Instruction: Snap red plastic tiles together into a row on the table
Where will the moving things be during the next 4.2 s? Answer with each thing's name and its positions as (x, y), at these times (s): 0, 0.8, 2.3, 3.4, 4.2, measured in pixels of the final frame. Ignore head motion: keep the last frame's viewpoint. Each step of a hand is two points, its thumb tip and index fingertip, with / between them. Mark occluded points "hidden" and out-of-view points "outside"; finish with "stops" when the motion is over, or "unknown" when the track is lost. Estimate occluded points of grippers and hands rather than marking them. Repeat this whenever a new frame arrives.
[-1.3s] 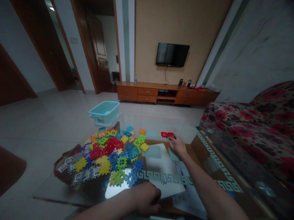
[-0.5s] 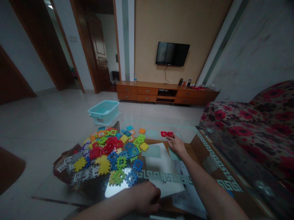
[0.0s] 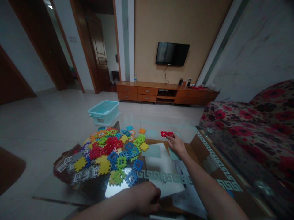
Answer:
red plastic tile: (108, 149) (108, 149) (118, 146) (148, 158) (148, 159)
red plastic tile: hidden hidden (119, 144) (156, 162) (156, 165)
left hand: (157, 210)/(156, 207) (157, 208)/(157, 204) (117, 143)/(116, 146) (147, 156)/(144, 157) (147, 156)/(144, 158)
right hand: (169, 140)/(166, 137) (179, 139)/(178, 136) (162, 160)/(159, 156) (151, 169)/(152, 156) (149, 171)/(150, 162)

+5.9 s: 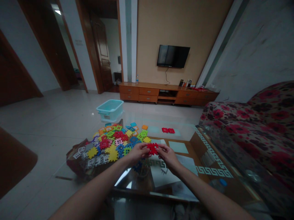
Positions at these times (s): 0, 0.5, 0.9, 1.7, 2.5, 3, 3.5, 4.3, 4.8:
left hand: (153, 150)/(153, 147) (154, 153)/(153, 146) (154, 152)/(150, 147) (154, 154)/(151, 149) (154, 152)/(151, 150) (154, 154)/(152, 153) (151, 154)/(150, 155) (151, 154)/(149, 155) (150, 146)/(148, 148)
right hand: (156, 148)/(156, 146) (155, 149)/(155, 149) (154, 153)/(154, 146) (154, 159)/(152, 148) (154, 160)/(152, 149) (156, 157)/(153, 147) (153, 156)/(152, 148) (153, 158)/(153, 149) (154, 152)/(155, 149)

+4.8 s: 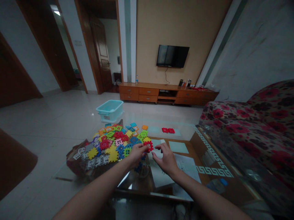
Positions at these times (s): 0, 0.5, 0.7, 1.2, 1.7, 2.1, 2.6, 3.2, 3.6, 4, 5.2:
red plastic tile: (148, 147) (150, 147) (150, 147) (149, 147) (150, 146) (151, 145) (151, 146) (155, 143) (160, 138) (159, 134) (158, 132)
left hand: (150, 146)/(148, 149) (152, 147)/(150, 149) (152, 147)/(151, 149) (151, 147)/(149, 150) (153, 146)/(151, 150) (152, 147)/(150, 150) (152, 147)/(149, 151) (154, 150)/(152, 154) (162, 172)/(161, 176) (160, 180)/(161, 181) (159, 179)/(161, 182)
right hand: (154, 153)/(155, 149) (154, 152)/(155, 150) (154, 152)/(155, 151) (155, 152)/(155, 150) (155, 151)/(156, 149) (157, 150)/(157, 149) (157, 151)/(157, 149) (159, 148)/(160, 147) (163, 141)/(163, 140) (161, 137)/(162, 137) (160, 135)/(162, 135)

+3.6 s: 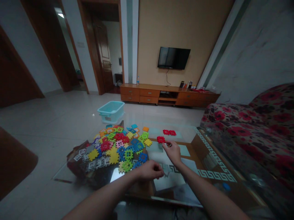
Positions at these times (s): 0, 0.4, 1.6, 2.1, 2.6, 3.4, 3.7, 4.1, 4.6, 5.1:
red plastic tile: (161, 140) (160, 136) (159, 134) (159, 134) (159, 134) (160, 133) stops
left hand: (164, 176)/(162, 179) (162, 183)/(163, 185) stops
right hand: (164, 143)/(165, 143) (163, 139)/(164, 139) (162, 137)/(163, 137) (162, 137)/(163, 137) (159, 140)/(159, 140) (160, 139)/(160, 137) (160, 138)/(160, 137) stops

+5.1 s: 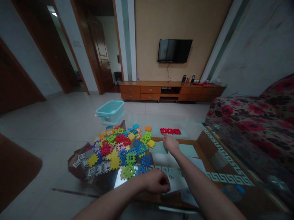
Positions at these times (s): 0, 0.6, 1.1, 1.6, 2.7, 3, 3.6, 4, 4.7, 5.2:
red plastic tile: (127, 142) (127, 142) (127, 142) (127, 142) (129, 141) (149, 150) (161, 160) (162, 160) (163, 159) (165, 156)
red plastic tile: (120, 139) (120, 139) (120, 139) (120, 139) (120, 139) (120, 139) (120, 139) hidden hidden (140, 146)
left hand: (166, 190)/(169, 193) (166, 190)/(169, 192) (169, 189)/(169, 188) (147, 151)/(149, 149) (131, 145)/(129, 138) (149, 150)/(146, 147) (136, 147)/(137, 144) (120, 143)/(121, 138) (123, 140)/(125, 140) (145, 146)/(144, 145)
right hand: (165, 138)/(164, 134) (164, 139)/(163, 135) (164, 142)/(162, 140) (168, 160)/(164, 152) (167, 167)/(164, 158) (159, 156)/(158, 150) (159, 159)/(159, 158) (161, 158)/(160, 157) (161, 159)/(160, 156) (163, 153)/(162, 152)

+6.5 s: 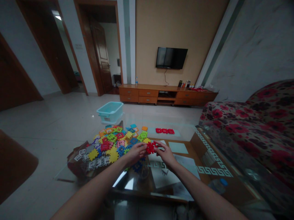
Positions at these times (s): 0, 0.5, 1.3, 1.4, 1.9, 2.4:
left hand: (149, 146)/(147, 146) (149, 147)/(147, 148) (150, 152)/(149, 151) stops
right hand: (154, 148)/(154, 142) (154, 148)/(154, 145) (151, 152)/(149, 148) (152, 153)/(149, 147) (149, 158)/(148, 147) (150, 157)/(148, 148)

